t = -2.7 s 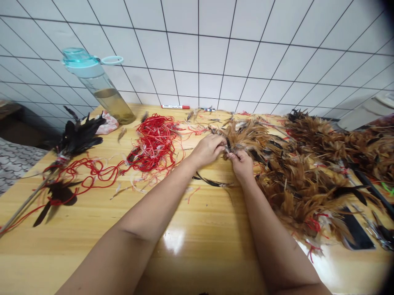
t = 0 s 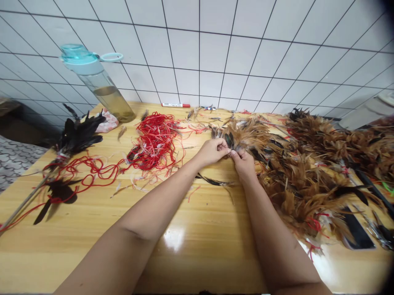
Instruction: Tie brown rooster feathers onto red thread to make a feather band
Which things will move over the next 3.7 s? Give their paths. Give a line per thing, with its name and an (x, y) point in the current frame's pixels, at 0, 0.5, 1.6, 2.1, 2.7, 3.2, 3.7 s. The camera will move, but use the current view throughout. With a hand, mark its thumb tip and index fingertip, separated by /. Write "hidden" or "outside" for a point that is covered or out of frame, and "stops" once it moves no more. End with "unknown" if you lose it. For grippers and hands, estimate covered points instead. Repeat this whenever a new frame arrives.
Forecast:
right hand: (231, 151)/(229, 155) (229, 153)/(229, 159) (225, 156)/(225, 162) (224, 158)/(224, 162) (226, 155)/(225, 159) (230, 154)/(229, 159) (231, 154)/(230, 158)

